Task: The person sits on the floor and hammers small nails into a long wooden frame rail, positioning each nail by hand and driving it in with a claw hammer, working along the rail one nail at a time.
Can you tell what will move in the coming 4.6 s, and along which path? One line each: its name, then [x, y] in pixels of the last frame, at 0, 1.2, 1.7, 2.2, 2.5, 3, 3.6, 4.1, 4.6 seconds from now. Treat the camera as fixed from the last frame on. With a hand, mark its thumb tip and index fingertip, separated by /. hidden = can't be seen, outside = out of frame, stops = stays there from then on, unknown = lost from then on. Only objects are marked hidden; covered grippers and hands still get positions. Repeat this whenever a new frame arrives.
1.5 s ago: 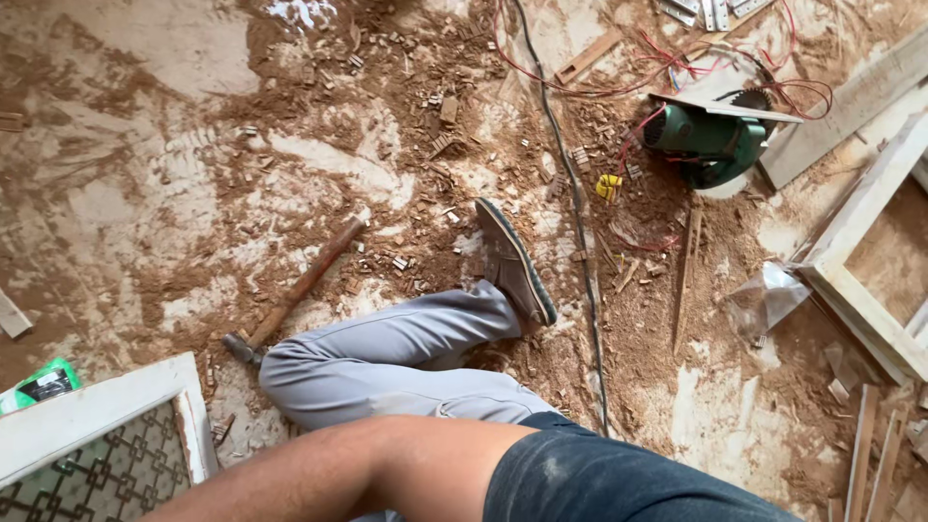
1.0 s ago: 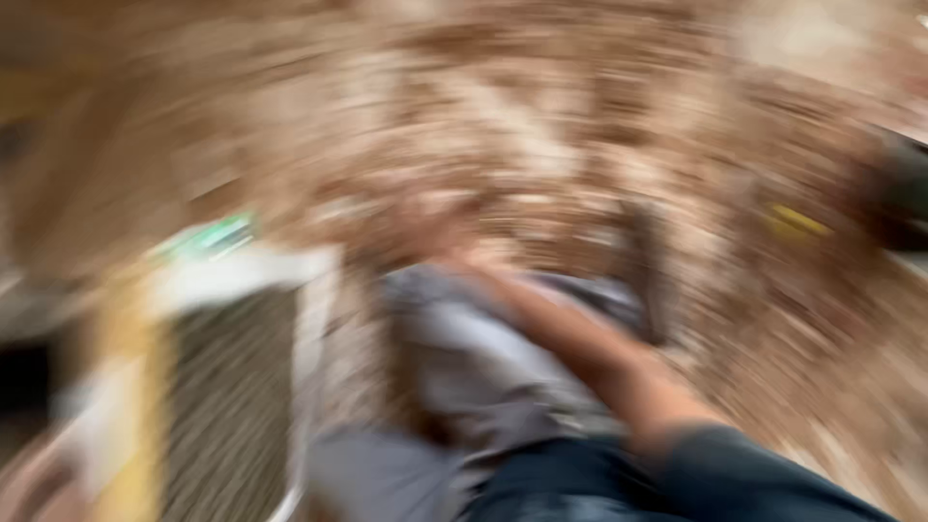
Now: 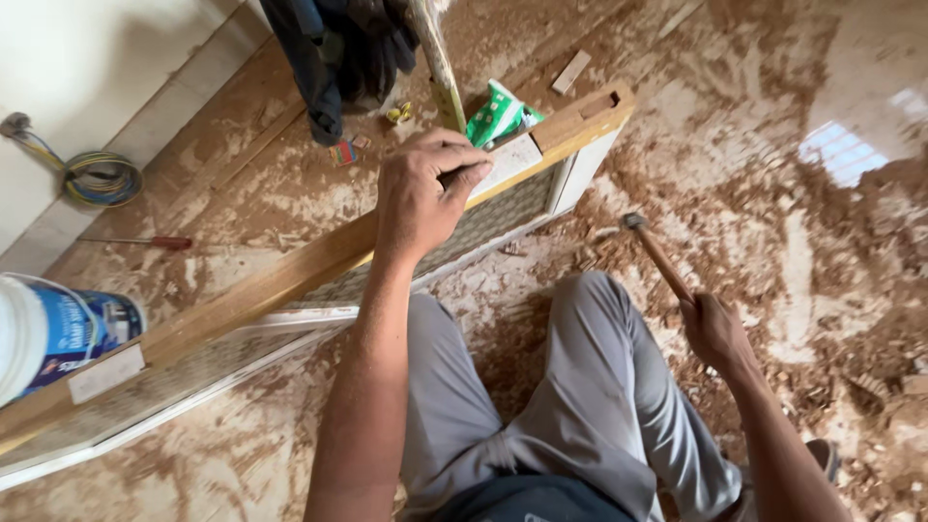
wooden-handled hammer: [667, 271] [578, 238] [564, 250] [557, 235] [556, 234] [544, 251] [547, 249] [556, 233] [548, 221]
long wooden frame with mesh panels: [326, 283] [359, 282] [363, 284] [363, 286] [359, 281] [363, 282] [367, 278] stops
small nail: [489, 161] [529, 166] [526, 167] hidden hidden hidden hidden hidden hidden
left hand: [488, 166]/[485, 157] [511, 160]/[514, 187] [517, 170]/[515, 173] [529, 182]/[496, 134] [529, 196]/[491, 137] [527, 216]/[493, 187] [528, 210]/[498, 171] stops
right hand: [685, 301]/[694, 300] [664, 322]/[657, 238] [659, 330]/[648, 256] [644, 320]/[639, 242] [645, 322]/[643, 240] [648, 326]/[641, 253] [642, 314]/[631, 249] [638, 317]/[622, 254] [630, 306]/[631, 234]

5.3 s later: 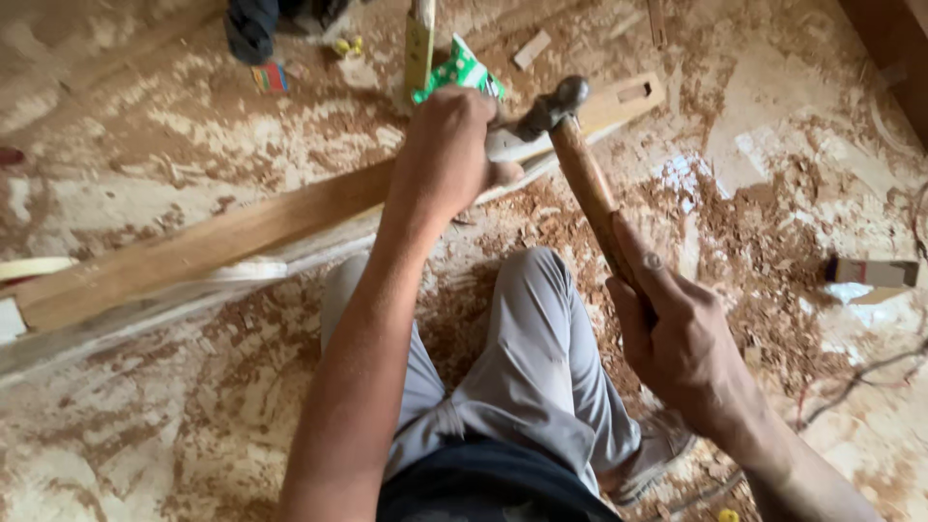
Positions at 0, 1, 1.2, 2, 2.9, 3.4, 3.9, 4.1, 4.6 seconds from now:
wooden-handled hammer: [597, 207] [631, 266] [599, 268] [599, 286] [599, 286] [599, 286] [599, 286] [599, 286] [599, 277]
long wooden frame with mesh panels: [334, 222] [326, 214] [323, 204] [334, 188] [297, 227] [291, 227] [286, 231] [296, 230] [310, 232]
small nail: hidden hidden hidden hidden [494, 125] [488, 127] [467, 118] [466, 127] [477, 134]
left hand: [499, 148]/[495, 122] [516, 172]/[492, 116] [512, 171]/[489, 82] [482, 123]/[481, 87] [479, 133]/[485, 117] [480, 129]/[481, 125] [465, 118]/[469, 111] [458, 129]/[462, 118] [472, 133]/[475, 129]
right hand: [636, 280]/[631, 221] [632, 305]/[636, 278] [604, 294]/[613, 279] [441, 228]/[448, 219] [500, 133]/[535, 124] [491, 134]/[525, 127] [599, 176]/[609, 177] [603, 282]/[615, 282] [592, 299]/[604, 292]

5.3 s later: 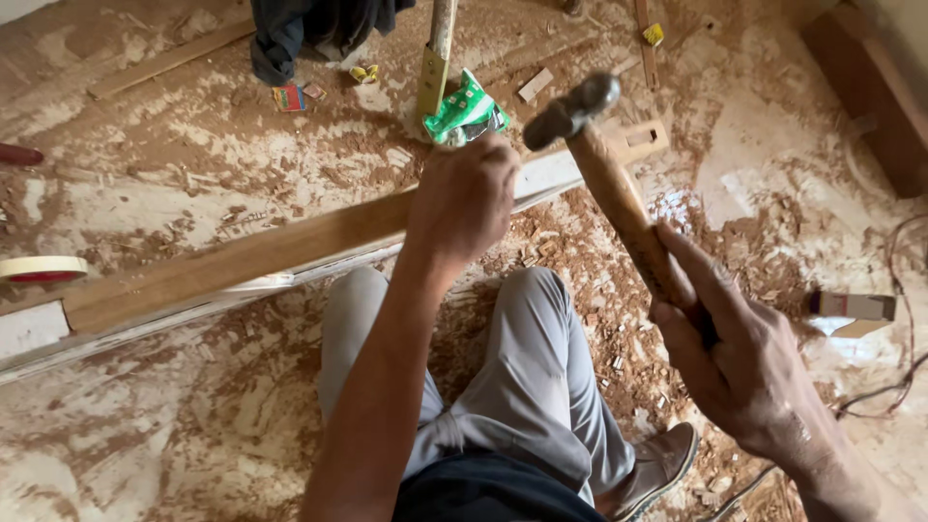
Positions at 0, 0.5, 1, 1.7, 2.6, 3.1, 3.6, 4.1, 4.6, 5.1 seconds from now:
wooden-handled hammer: [631, 220] [604, 207] [567, 181] [545, 176] [559, 175] [571, 170] [549, 177] [540, 185] [541, 194] [564, 171]
long wooden frame with mesh panels: [341, 239] [334, 214] [334, 220] [337, 221] [339, 221] [340, 223] [341, 224] [340, 223] [345, 223] [348, 222]
left hand: [517, 167]/[512, 178] [497, 130]/[496, 138] [500, 133]/[500, 144] [501, 146]/[498, 144] [511, 170]/[492, 77] [525, 177]/[492, 69] [519, 176]/[496, 64] [514, 170]/[494, 61] [514, 160]/[488, 53] [508, 162]/[479, 53]
right hand: [670, 312]/[679, 233] [654, 309]/[662, 226] [640, 281]/[644, 206] [631, 282]/[631, 209] [634, 284]/[637, 218] [639, 278]/[644, 210] [633, 281]/[630, 216] [628, 278]/[619, 217] [627, 274]/[622, 218] [629, 282]/[620, 225]

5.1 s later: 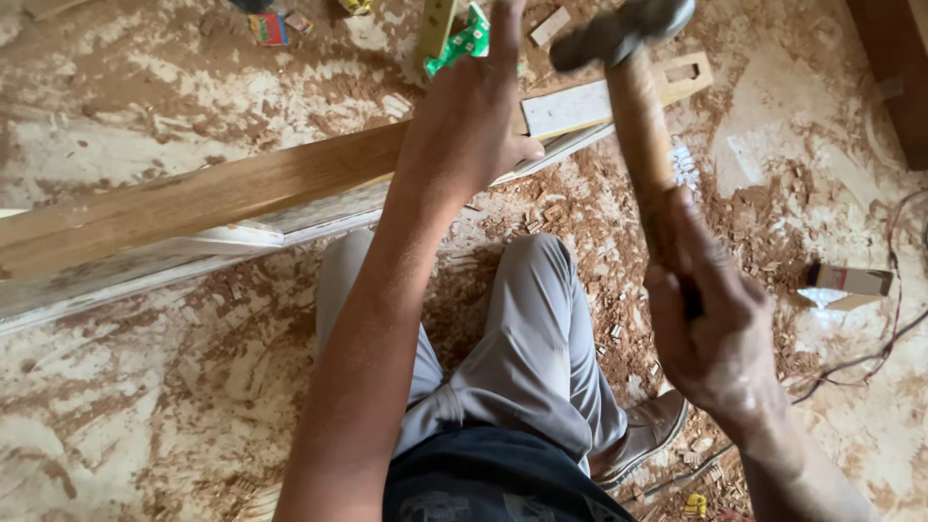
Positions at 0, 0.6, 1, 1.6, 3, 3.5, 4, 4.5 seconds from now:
wooden-handled hammer: [648, 162] [762, 169] [641, 296] [664, 265] stops
long wooden frame with mesh panels: [341, 184] [342, 183] [359, 189] [363, 173] [380, 181] [374, 198] [369, 203] [401, 194]
small nail: hidden hidden hidden hidden [619, 129] [581, 90] [568, 77] [581, 105]
left hand: [524, 120]/outside [540, 144]/[532, 32] [525, 149]/[516, 125] [561, 139]/[569, 67] [565, 123]/[566, 90] [564, 104]/[583, 85] [556, 88]/[562, 84] [578, 105]/[579, 98]
right hand: [657, 267]/[654, 203] [719, 285]/[754, 214] [603, 342]/[617, 324] [514, 249]/[517, 247] [625, 148]/[621, 139] [581, 111]/[590, 89] [582, 85]/[589, 79] [582, 314]/[598, 317]

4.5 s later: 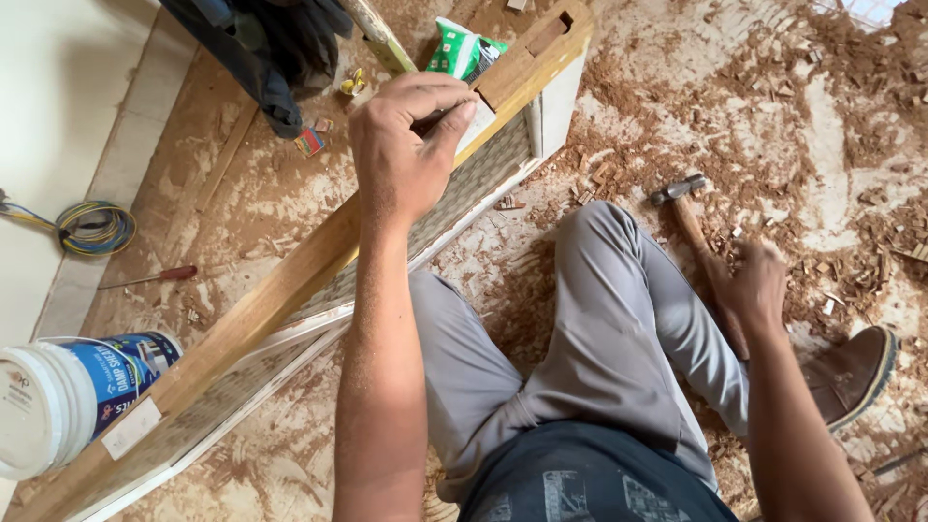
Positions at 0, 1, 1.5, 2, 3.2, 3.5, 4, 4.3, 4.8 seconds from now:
wooden-handled hammer: [706, 261] [657, 73] [609, 134] [620, 114] [580, 116] [592, 123] [581, 121] [571, 128] [563, 127]
long wooden frame with mesh panels: [334, 273] [341, 263] [354, 261] stops
small nail: [476, 100] [501, 95] [517, 93] hidden hidden hidden hidden hidden hidden
left hand: [471, 103]/[470, 94] [488, 91]/[493, 99] [500, 90]/[498, 93] [498, 92]/[503, 104] [513, 112]/[467, 27] [511, 115]/[472, 33] [517, 116]/[469, 30] [506, 106]/[466, 26] [515, 112]/[465, 31]
right hand: [707, 258]/[734, 254] [712, 205]/[710, 93] [674, 233]/[646, 152] [684, 220]/[656, 137] [648, 222]/[617, 149] [652, 221]/[624, 144] [641, 218]/[612, 147] [632, 222]/[603, 151] [628, 223]/[600, 153]

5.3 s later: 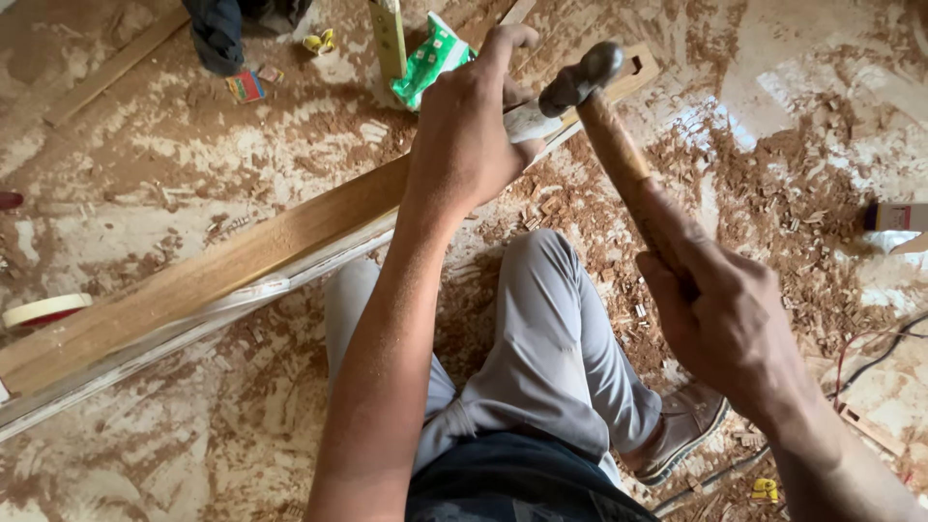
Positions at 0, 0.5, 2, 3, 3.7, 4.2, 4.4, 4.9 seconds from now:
wooden-handled hammer: [631, 177] [625, 172] [647, 310] [639, 306] stops
long wooden frame with mesh panels: [331, 232] [331, 234] [330, 221] [283, 236] [307, 186] [313, 198] [310, 212] [329, 188]
small nail: hidden hidden hidden hidden hidden hidden [258, 91] [204, 126]
left hand: [538, 136]/[529, 36] [531, 130]/outside [321, 239]/[256, 202] [549, 43]/[541, 16] [393, 32]/outside [264, 116]/[248, 84] [266, 132]/[241, 95] [213, 133]/[198, 103]
right hand: [646, 263]/[637, 204] [647, 248]/[641, 186] [626, 298]/[630, 285] [475, 238]/[473, 236] outside [361, 43]/[356, 28] [280, 91]/[270, 81] [218, 130]/[233, 111]

